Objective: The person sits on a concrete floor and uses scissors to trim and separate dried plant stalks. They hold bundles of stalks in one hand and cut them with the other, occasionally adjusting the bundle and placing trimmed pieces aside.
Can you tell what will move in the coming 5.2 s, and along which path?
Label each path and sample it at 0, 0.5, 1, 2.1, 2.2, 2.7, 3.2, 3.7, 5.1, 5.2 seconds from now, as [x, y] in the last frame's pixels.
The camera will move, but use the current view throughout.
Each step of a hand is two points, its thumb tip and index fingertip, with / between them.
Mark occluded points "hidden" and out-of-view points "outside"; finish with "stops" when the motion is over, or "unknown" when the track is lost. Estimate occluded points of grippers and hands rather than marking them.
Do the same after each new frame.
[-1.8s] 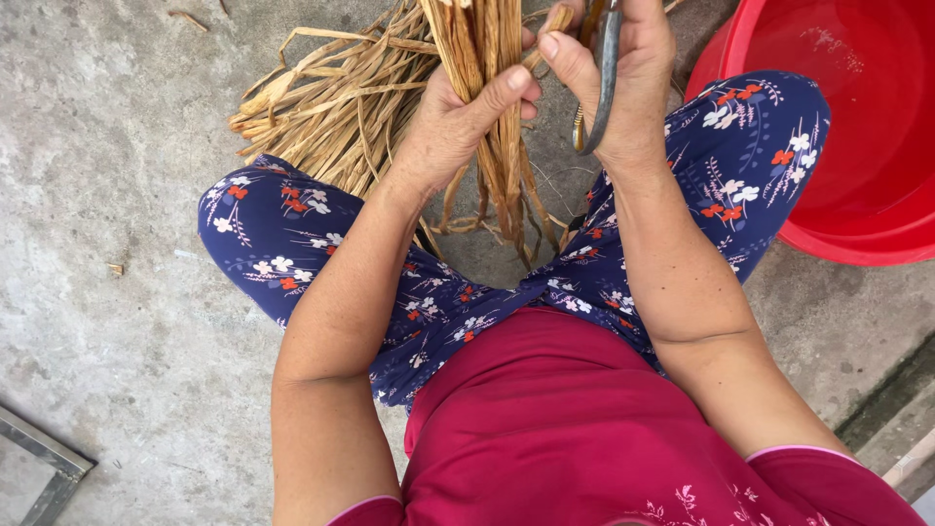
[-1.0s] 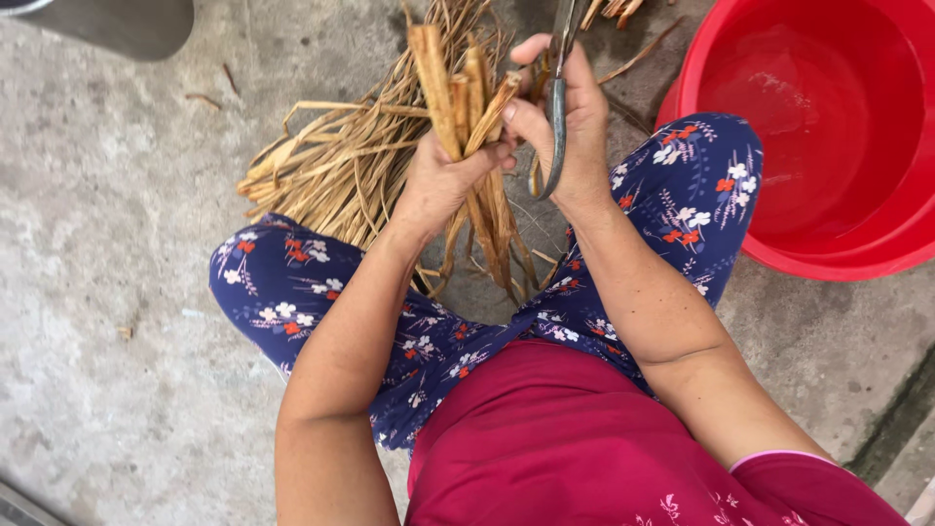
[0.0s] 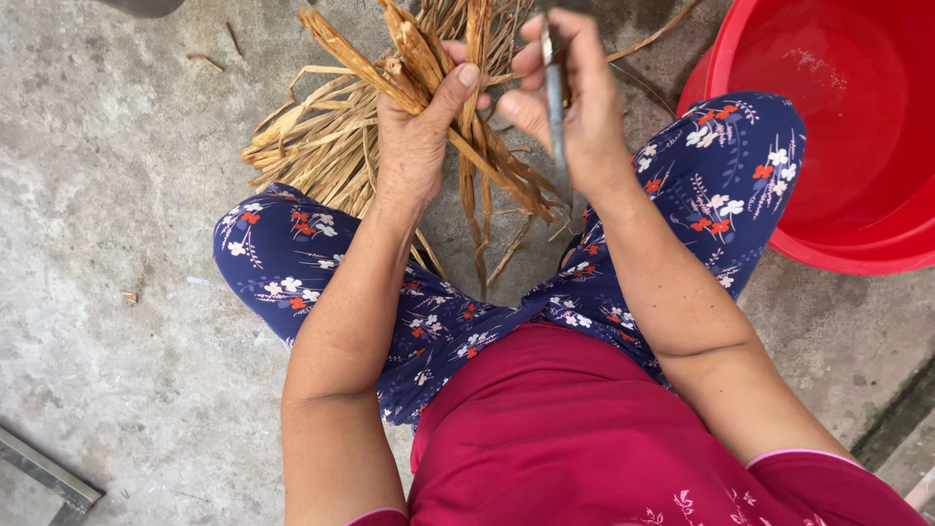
metal scissors with loop handles: [552, 70] [508, 88] [510, 81] [558, 88] [566, 85] [630, 88] [575, 81] [563, 92] [489, 113] [491, 111]
bundle of dried stalks: [450, 114] [437, 99] [440, 97] [490, 87] [491, 90] [481, 151] [460, 126] [454, 143] [438, 124] [439, 122]
left hand: [470, 73]/[470, 54] [461, 64]/[459, 46] [463, 62]/[464, 46] [507, 114]/[468, 87] [519, 118]/[469, 91] [501, 127]/[521, 114] [503, 117]/[494, 97] [489, 117]/[492, 100] [446, 76]/[448, 66] [448, 74]/[449, 66]
right hand: [494, 102]/[534, 33] [458, 121]/[496, 46] [466, 109]/[494, 72] [484, 89]/[549, 41] [497, 86]/[548, 44] [583, 65]/[581, 66] [516, 90]/[541, 62] [505, 107]/[532, 74] [439, 150]/[477, 83] [442, 148]/[477, 84]

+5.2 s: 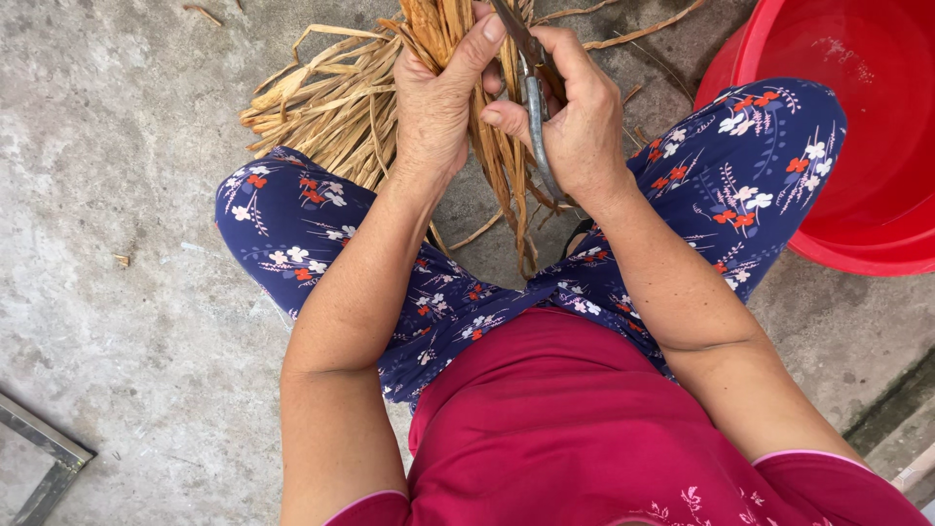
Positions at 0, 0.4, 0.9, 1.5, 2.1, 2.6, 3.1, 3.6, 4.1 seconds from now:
metal scissors with loop handles: [532, 76] [533, 68] [571, 51] [611, 56] [628, 63] [601, 54] [609, 60] [606, 68] [593, 64]
bundle of dried stalks: [475, 85] [470, 78] [494, 87] [514, 102] [500, 106] [486, 89] [487, 105] [488, 108] [480, 94]
left hand: [491, 32]/[491, 23] [485, 18]/[486, 10] [520, 46]/[518, 26] [558, 100]/[552, 53] [542, 89]/[537, 72] [519, 67]/[522, 57] [523, 86]/[527, 67] [526, 89]/[526, 74] [519, 74]/[513, 54]
right hand: [475, 115]/[519, 45] [480, 108]/[510, 46] [512, 58]/[543, 13] [559, 47]/[583, 21] [556, 59]/[585, 30] [537, 70]/[574, 20] [548, 61]/[577, 21] [541, 80]/[575, 44] [532, 81]/[570, 35]

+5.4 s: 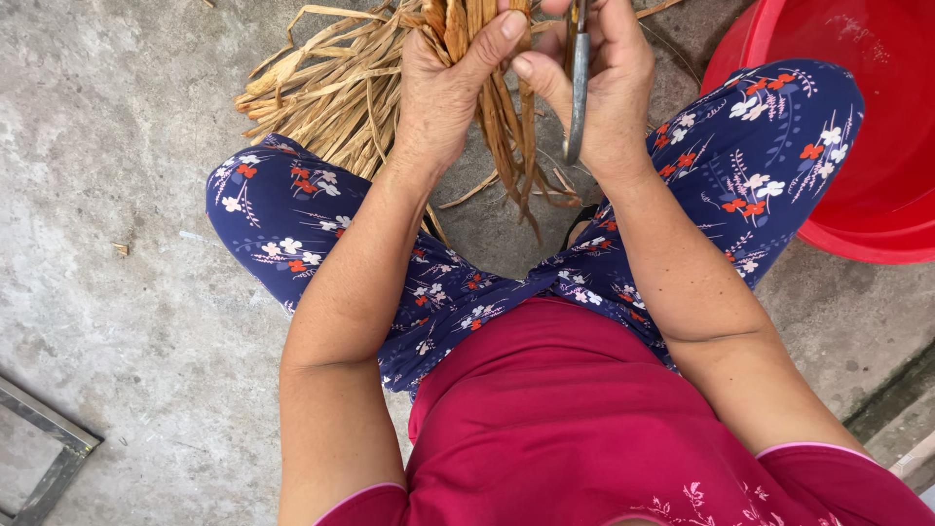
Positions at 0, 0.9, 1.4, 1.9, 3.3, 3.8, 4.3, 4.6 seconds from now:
metal scissors with loop handles: [579, 41] [600, 49] [610, 51] [656, 53] hidden hidden [580, 68] [600, 67]
bundle of dried stalks: [482, 70] [522, 103] [514, 92] [517, 99] hidden hidden [166, 52] [187, 70]
left hand: [509, 33]/[514, 22] [554, 89]/[534, 11] [547, 75]/[542, 37] [551, 105]/[542, 46] unknown
right hand: [515, 56]/[552, 16] [558, 42]/[580, 8] [563, 30]/[586, 6] [610, 46]/[619, 38] unknown

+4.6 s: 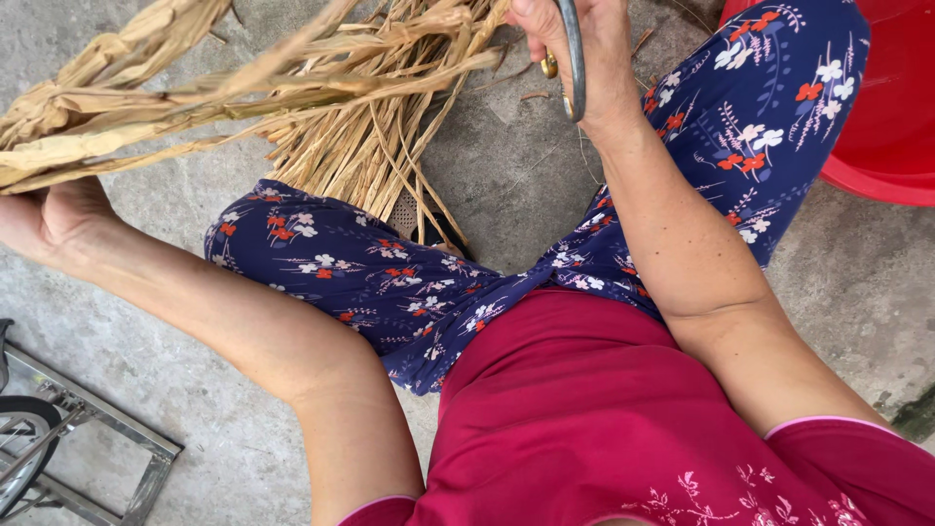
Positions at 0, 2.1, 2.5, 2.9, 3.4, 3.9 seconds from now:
metal scissors with loop handles: [564, 37] [671, 7] [667, 16] [656, 7] outside [631, 8]
bundle of dried stalks: [175, 99] [353, 349] [392, 380] stops
bundle of long dried stalks: hidden hidden hidden hidden [392, 83] [352, 61]
left hand: outside/[5, 115] [362, 278]/[344, 280] [332, 255]/[300, 242] unknown
right hand: [521, 4]/[522, 16] outside outside outside outside outside

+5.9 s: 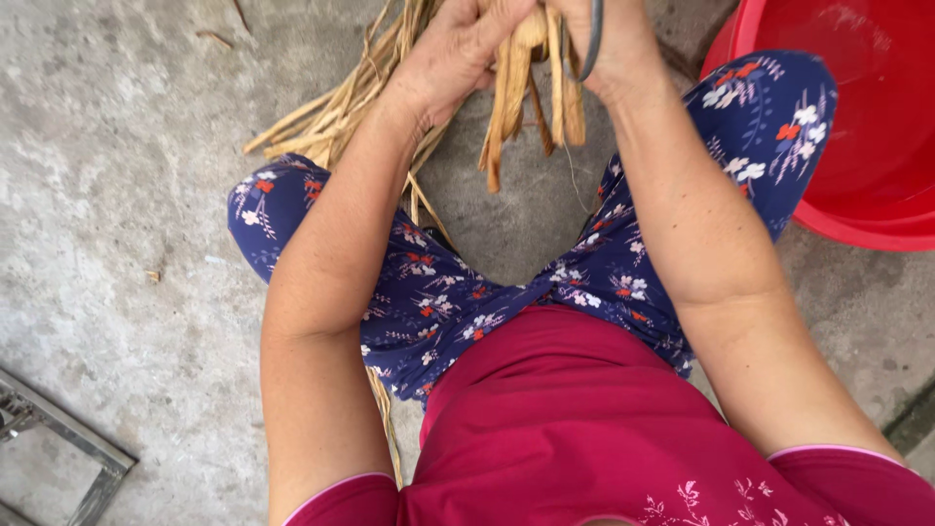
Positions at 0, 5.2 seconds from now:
metal scissors with loop handles: [587, 29] [548, 29]
bundle of long dried stalks: [526, 51] [504, 14]
left hand: [527, 13]/[533, 11] outside
right hand: outside [502, 4]/outside

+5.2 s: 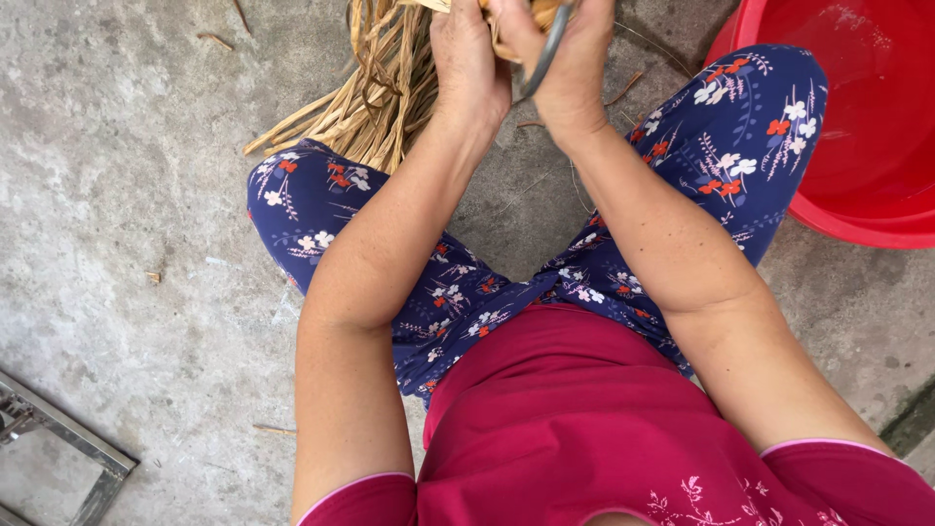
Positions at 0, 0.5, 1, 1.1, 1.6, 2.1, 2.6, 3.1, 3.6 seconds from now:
metal scissors with loop handles: [546, 37] [640, 51] [697, 34] [677, 26] [702, 14] outside [692, 12] [647, 12] [691, 21]
bundle of long dried stalks: [504, 22] [520, 69] [508, 51] [517, 41] outside outside [544, 31] [528, 39] [523, 50]
left hand: outside [547, 99]/[547, 46] [543, 42]/[549, 41] [559, 38]/[558, 45] [605, 17]/[618, 28] outside [554, 43]/[572, 46] [555, 54]/[568, 30] [553, 72]/[563, 57]
right hand: [502, 13]/outside [577, 29]/[578, 15] outside outside outside outside outside outside outside

